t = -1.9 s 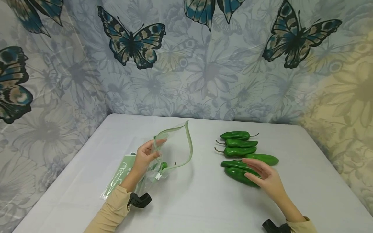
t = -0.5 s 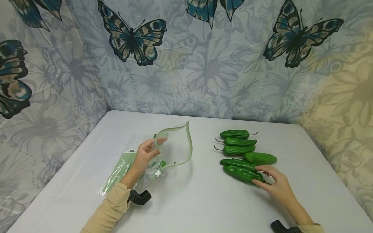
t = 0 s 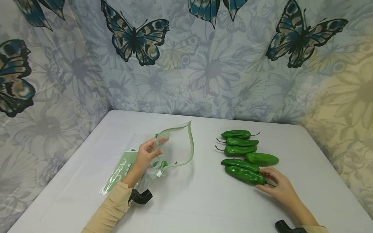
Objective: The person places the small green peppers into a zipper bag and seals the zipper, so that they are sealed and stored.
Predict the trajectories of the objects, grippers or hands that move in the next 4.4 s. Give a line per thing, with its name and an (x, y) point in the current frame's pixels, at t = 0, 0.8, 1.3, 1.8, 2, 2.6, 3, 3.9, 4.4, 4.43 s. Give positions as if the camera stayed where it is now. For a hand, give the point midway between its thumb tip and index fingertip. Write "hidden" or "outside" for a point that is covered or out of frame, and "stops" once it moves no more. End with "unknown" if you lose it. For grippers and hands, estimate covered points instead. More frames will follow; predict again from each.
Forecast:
plump green pepper: (245, 175) (245, 175) (245, 176) (244, 173) (244, 173) (244, 170) (241, 171) (237, 169) (231, 165) (231, 164)
right hand: (263, 180) (264, 179) (266, 177) (265, 173) (263, 172) (264, 170) (261, 166) (252, 161) (244, 160) (244, 160)

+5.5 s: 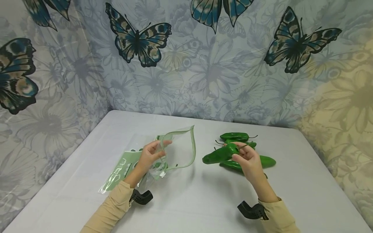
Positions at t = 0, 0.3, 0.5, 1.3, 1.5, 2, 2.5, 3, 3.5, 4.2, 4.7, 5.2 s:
plump green pepper: (221, 155) (219, 152) (216, 151) (205, 150) (205, 151) (203, 152) (200, 153) (198, 154) (197, 153) (195, 154) (191, 154) (186, 155)
right hand: (238, 151) (237, 148) (233, 146) (220, 146) (219, 146) (217, 148) (215, 151) (214, 152) (212, 152) (210, 153) (206, 153) (200, 152)

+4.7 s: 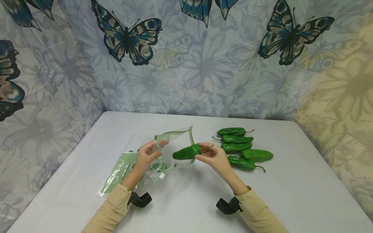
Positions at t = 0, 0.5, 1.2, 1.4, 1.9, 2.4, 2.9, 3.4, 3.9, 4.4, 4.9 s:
plump green pepper: (187, 153) (182, 154) (177, 157) (176, 158) (176, 157) (175, 159) (172, 159) (168, 163) (163, 162) stops
right hand: (202, 151) (196, 150) (191, 154) (190, 153) (189, 151) (189, 151) (185, 153) (181, 155) (181, 153) (193, 149) (215, 156)

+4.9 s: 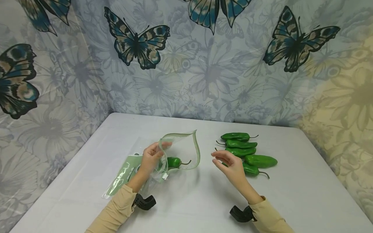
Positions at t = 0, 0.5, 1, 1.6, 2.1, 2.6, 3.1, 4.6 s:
long green pepper with curved stem: (247, 169) (247, 169) (247, 169) (247, 169) (247, 169) (247, 169) (247, 169) (240, 163)
left hand: (170, 148) (163, 145) (169, 147) stops
right hand: (219, 159) (224, 162) (236, 162) (253, 164) (258, 165) (261, 169) (261, 168) (260, 172)

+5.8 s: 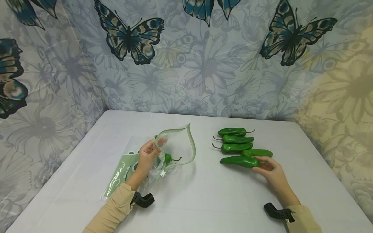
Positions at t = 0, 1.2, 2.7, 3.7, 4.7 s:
long green pepper with curved stem: (241, 161) (244, 159) (245, 154) (236, 151) (214, 138)
right hand: (260, 163) (261, 161) (260, 152) (252, 146) (231, 136)

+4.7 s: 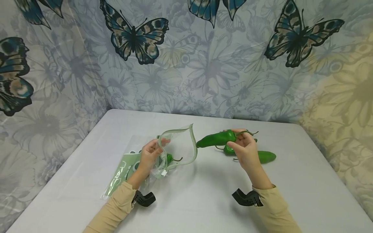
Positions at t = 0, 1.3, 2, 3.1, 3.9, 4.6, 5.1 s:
long green pepper with curved stem: (217, 139) (193, 142) (191, 143) (187, 146) (185, 149) stops
right hand: (235, 137) (208, 142) (204, 143) (198, 145) (196, 147) (195, 149) (195, 151)

